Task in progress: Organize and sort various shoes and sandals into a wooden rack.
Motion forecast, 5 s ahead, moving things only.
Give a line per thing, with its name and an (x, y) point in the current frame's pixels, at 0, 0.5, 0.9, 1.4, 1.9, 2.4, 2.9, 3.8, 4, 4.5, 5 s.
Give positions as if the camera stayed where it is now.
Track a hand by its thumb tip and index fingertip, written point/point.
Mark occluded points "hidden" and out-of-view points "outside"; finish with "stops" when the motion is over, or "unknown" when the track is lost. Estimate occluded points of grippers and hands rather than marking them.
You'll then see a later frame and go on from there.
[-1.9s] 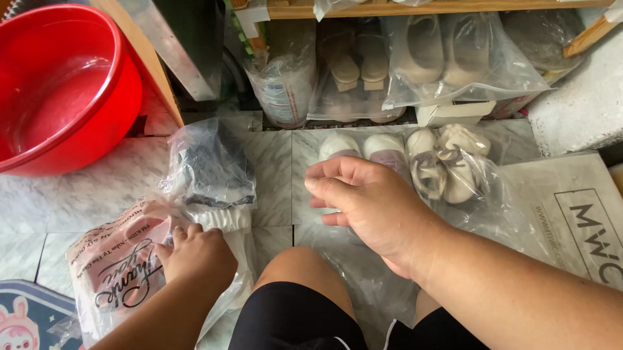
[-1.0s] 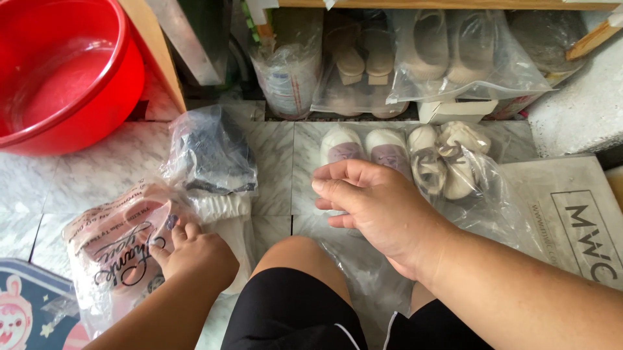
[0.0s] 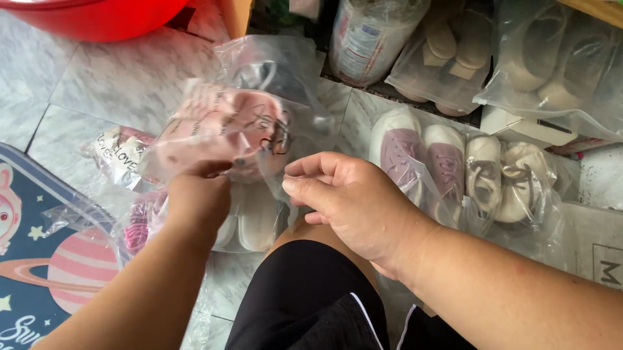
pink clogs in a "Thank you" bag: (222, 128) (342, 138) stops
bagged bright pink knit sneakers: (144, 224) (144, 224) (179, 244) (189, 252) (156, 271) (94, 193) (333, 7) outside outside outside outside
left hand: (221, 182)/(221, 166) (143, 225)/(123, 229) (154, 243)/(145, 248) (196, 262)/(197, 270) (163, 244)/(169, 244) (113, 171)/(124, 170) (249, 32)/(293, 12) outside outside outside outside
right hand: (295, 181)/(285, 175) (291, 188)/(284, 182) (289, 185)/(284, 180) (302, 190)/(294, 187) (286, 193)/(279, 186) (278, 172)/(276, 171) (430, 37)/(348, 79) outside outside outside outside

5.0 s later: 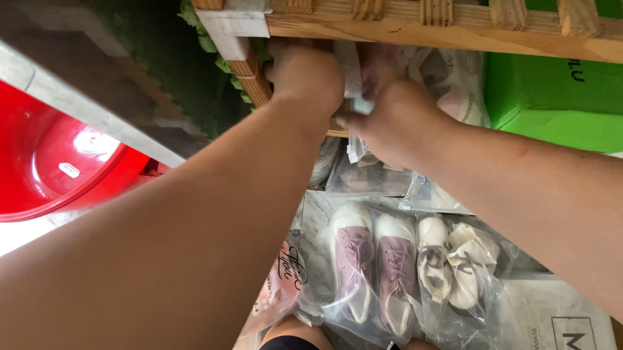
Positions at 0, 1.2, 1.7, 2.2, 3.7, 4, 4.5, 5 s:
bagged bright pink knit sneakers: (352, 66) (331, 59) (341, 46) stops
bagged pink "LOVE" slippers: outside outside outside outside (117, 339) (144, 311) (127, 301) outside
left hand: (321, 87)/(316, 74) (334, 150)/(341, 91) (328, 162)/(334, 115) (270, 228)/(274, 198) (170, 324)/outside (168, 327)/(173, 324) (149, 304)/(177, 273) (256, 311)/(235, 247)
right hand: (342, 119)/(361, 73) (363, 153)/(356, 81) (357, 181)/(348, 121) (302, 279)/(289, 231) outside/(193, 344) outside/(201, 335) (173, 315)/(205, 267) (309, 276)/(257, 270)

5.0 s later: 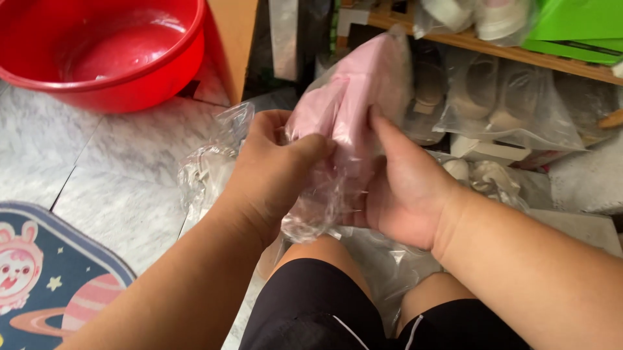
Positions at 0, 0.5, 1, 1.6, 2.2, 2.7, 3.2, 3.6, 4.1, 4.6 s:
bagged pink "LOVE" slippers: (349, 112) (393, 167) (405, 201) (409, 207) (404, 68) outside outside outside outside outside
left hand: (327, 140)/(299, 119) (341, 158)/(318, 115) (321, 137)/(328, 137) (386, 135)/(400, 150) (404, 92)/(374, 74) (390, 12)/(378, 14) outside (372, 32)/outside (380, 26)/outside (416, 30)/outside
right hand: (375, 105)/(320, 130) (411, 140)/(385, 136) (421, 185)/(391, 175) (397, 207)/(388, 185) (388, 80)/(423, 55) outside (389, 21)/outside (396, 11)/outside (401, 19)/outside (437, 36)/(433, 8)

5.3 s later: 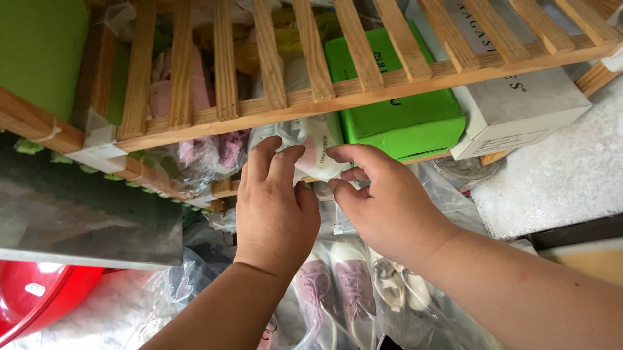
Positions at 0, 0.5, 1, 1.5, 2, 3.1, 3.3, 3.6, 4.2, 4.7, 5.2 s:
white MWC shoebox in plastic: (506, 275) (506, 275) (506, 275) (506, 275) (506, 275) (506, 275) (506, 275) (506, 275) (506, 275) (506, 275) outside
left hand: (297, 188)/(298, 149) (302, 194)/(302, 150) (309, 199)/(297, 144) (304, 202)/(291, 149) (298, 194)/(283, 141) (303, 267)/(290, 219) (299, 323)/(283, 278) outside/(295, 338) outside outside outside
right hand: (337, 185)/(333, 154) (339, 185)/(337, 155) (339, 186)/(339, 160) (340, 206)/(332, 173) (332, 195)/(326, 167) (334, 271)/(324, 239) (333, 330)/(323, 293) outside/(341, 331) outside outside outside

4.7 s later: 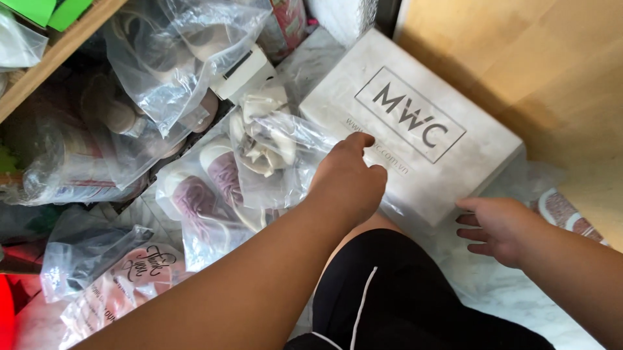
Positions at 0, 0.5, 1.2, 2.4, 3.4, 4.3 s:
white MWC shoebox in plastic: (411, 122) (408, 119) (408, 47) outside outside outside
left hand: (371, 173)/(366, 139) (371, 173)/(369, 149) (380, 111)/(351, 150) (127, 6)/(200, 44) unknown
right hand: (458, 203)/(457, 208) (475, 185)/(469, 180) (513, 75)/(499, 60) outside unknown

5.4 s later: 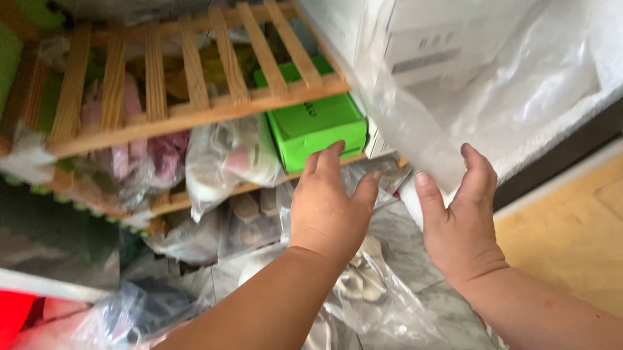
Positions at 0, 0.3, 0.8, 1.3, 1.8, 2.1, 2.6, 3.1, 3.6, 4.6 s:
bagged purple and white sneakers: (275, 307) (275, 307) (275, 307) (275, 307) (275, 307) (281, 293) (290, 291) (323, 338) outside (257, 320)
left hand: (377, 179)/(335, 140) (357, 240)/(341, 212) outside outside/(295, 346) (277, 340)/(263, 320) (286, 328)/(260, 317) (286, 335)/(283, 330) (296, 274)/(304, 279) (243, 292)/(253, 296) (162, 318)/(207, 278)
right hand: (421, 182)/(470, 148) (399, 240)/(459, 198) outside outside outside outside/(323, 344) (333, 349)/(341, 348) (387, 303)/(372, 317) (345, 329)/(325, 333) (325, 320)/(288, 316)

